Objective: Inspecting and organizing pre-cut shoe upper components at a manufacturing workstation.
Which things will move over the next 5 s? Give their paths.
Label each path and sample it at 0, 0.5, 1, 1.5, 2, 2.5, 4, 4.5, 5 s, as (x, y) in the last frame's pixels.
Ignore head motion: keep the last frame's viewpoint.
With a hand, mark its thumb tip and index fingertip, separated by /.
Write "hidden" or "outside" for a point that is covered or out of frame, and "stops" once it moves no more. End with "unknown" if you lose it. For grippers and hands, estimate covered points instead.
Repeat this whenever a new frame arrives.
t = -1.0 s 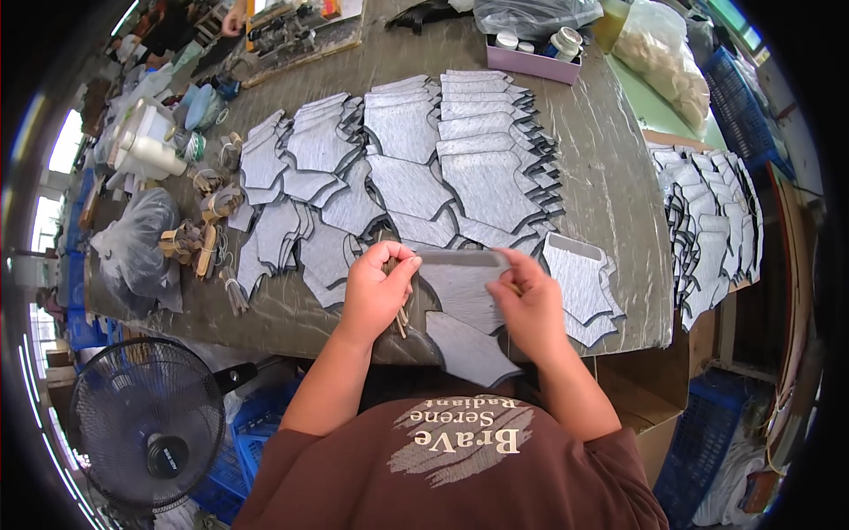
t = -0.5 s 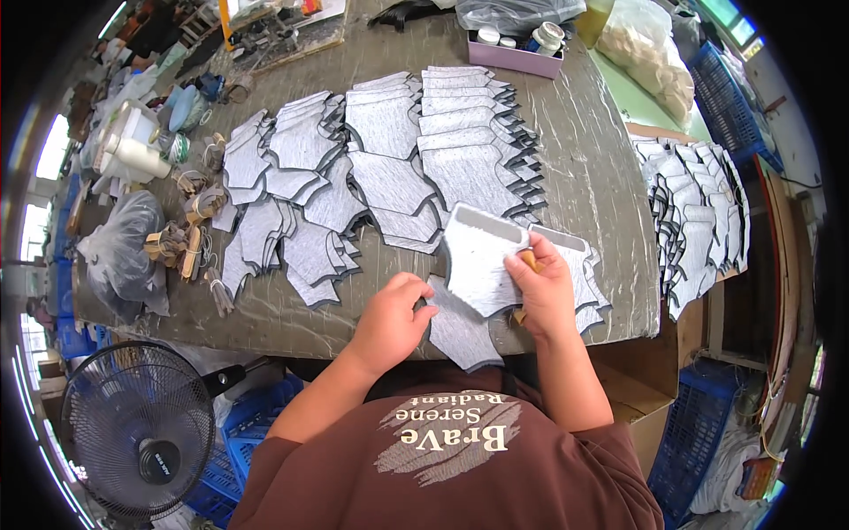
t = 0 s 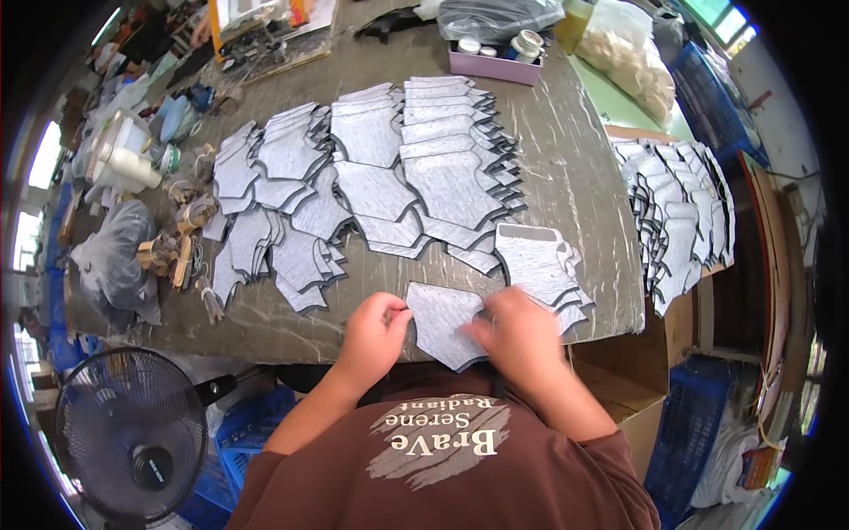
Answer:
grey fabric shoe upper piece: (533, 262) (533, 262) (533, 262) (533, 262) (533, 262) (533, 262) hidden (524, 268) (567, 210)
grey fabric shoe upper piece: (446, 323) (430, 318) (431, 309) (431, 309) (428, 326) (428, 328) (562, 256) (558, 261) (596, 205)
bundle of grey reinforcement strips: (387, 315) (401, 338) (412, 334) (409, 336) (365, 301) (370, 302) (402, 242) (450, 118) hidden
small wooden-handled tool: (494, 293) (477, 314) (459, 336) (446, 340) hidden hidden hidden hidden hidden
overlapping batch of grey shoe uppers: (451, 175) (451, 175) (451, 175) (451, 175) (451, 175) (451, 175) (441, 195) (452, 216) (444, 272)
small stack of reinforced shoe uppers: (557, 299) (557, 299) (557, 299) (557, 299) (557, 299) (557, 299) (557, 299) (540, 292) (584, 231)
single grey reinforcement strip: hidden hidden hidden (441, 358) (422, 303) (421, 304) (561, 237) (561, 238) (597, 186)
left hand: (405, 317)/(399, 313) (410, 358)/(413, 317) (424, 352)/(427, 312) (418, 333)/(421, 327) (386, 310)/(381, 311) (391, 309)/(385, 311) (420, 259)/(407, 222) (465, 138)/(447, 104) (471, 218)/(456, 172)
right hand: (476, 330)/(499, 308) (435, 347)/(436, 333) (431, 333)/(427, 336) (429, 327)/(432, 337) (451, 327)/(453, 319) (460, 336)/(453, 324) (454, 213)/(475, 159) (531, 316)/(558, 267) (572, 248)/(584, 223)

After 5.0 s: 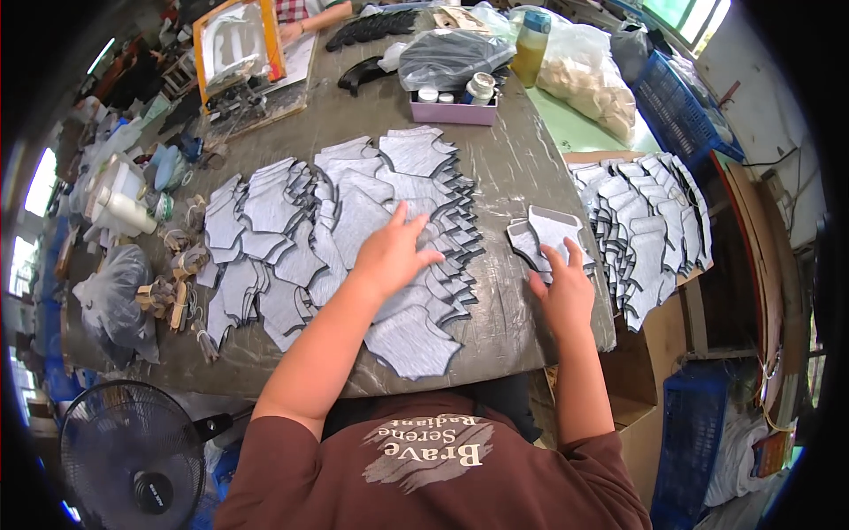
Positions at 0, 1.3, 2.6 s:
bundle of grey reinforcement strips: hidden (395, 361) (352, 354)
small stack of reinforced shoe uppers: (537, 262) (551, 273) (551, 273)
left hand: (437, 260)/(421, 218) (400, 376)/(409, 343) (371, 358)/(368, 358)
right hand: (535, 278)/(545, 254) (410, 360)/(409, 363) (421, 372)/(419, 361)

